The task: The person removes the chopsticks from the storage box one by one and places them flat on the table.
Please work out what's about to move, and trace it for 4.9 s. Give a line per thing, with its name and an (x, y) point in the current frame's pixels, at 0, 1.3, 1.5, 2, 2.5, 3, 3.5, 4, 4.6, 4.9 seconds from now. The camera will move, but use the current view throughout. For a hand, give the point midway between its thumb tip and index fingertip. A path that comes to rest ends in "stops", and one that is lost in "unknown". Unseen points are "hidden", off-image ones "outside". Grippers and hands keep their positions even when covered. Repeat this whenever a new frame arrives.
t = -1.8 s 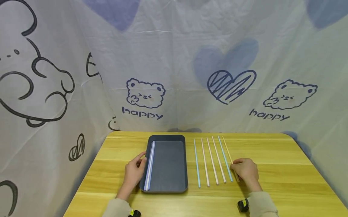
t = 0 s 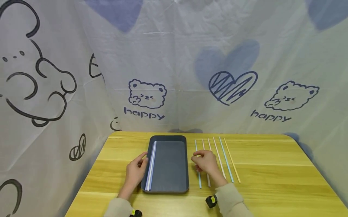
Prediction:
right hand: (190, 154) (168, 162) (165, 164) (159, 167) (156, 170) (153, 169) (153, 170) (155, 170) stops

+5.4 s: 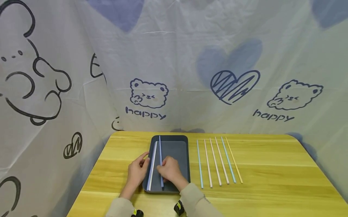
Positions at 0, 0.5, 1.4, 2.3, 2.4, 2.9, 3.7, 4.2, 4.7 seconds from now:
purple chopstick: (161, 161) (169, 156) (183, 153) (200, 152) (203, 153) (211, 153) (230, 156) (236, 157) (241, 159)
right hand: (160, 164) (168, 160) (181, 155) (198, 153) (199, 153) (208, 153) (226, 154) (233, 156) (237, 158)

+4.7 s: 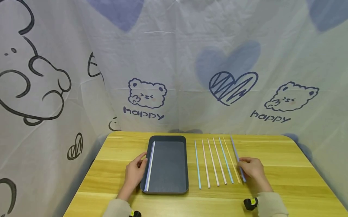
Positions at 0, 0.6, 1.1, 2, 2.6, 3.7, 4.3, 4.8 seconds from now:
right hand: (235, 158) (235, 160) (236, 163) (236, 164) (231, 158) (200, 153) (187, 153) (178, 154)

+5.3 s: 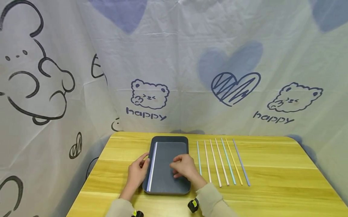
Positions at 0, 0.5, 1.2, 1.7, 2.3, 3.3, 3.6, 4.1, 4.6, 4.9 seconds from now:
white chopstick: (153, 166) (153, 166) (153, 166) (153, 166) (154, 166) (158, 165) (159, 164) (164, 160) (167, 159) (169, 157)
right hand: (171, 161) (161, 165) (155, 169) (153, 170) (154, 171) (156, 171) (157, 170) (161, 165) (164, 164) (165, 160)

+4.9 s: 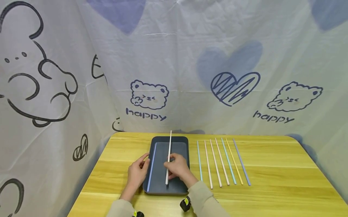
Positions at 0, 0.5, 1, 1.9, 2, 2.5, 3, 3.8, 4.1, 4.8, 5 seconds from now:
white chopstick: (169, 157) (175, 153) (189, 150) (221, 149) (224, 150) (239, 154) (248, 158) (249, 161) stops
right hand: (165, 160) (172, 154) (186, 154) (216, 152) (219, 152) (234, 156) (244, 159) (246, 163) (246, 164) (246, 163) (241, 159)

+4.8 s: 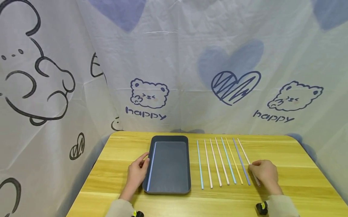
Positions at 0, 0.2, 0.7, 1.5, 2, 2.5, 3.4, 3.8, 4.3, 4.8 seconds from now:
right hand: (245, 162) (241, 158) (221, 155) (202, 153) (190, 154) (178, 157) (162, 166) (157, 169) (154, 170) (152, 171)

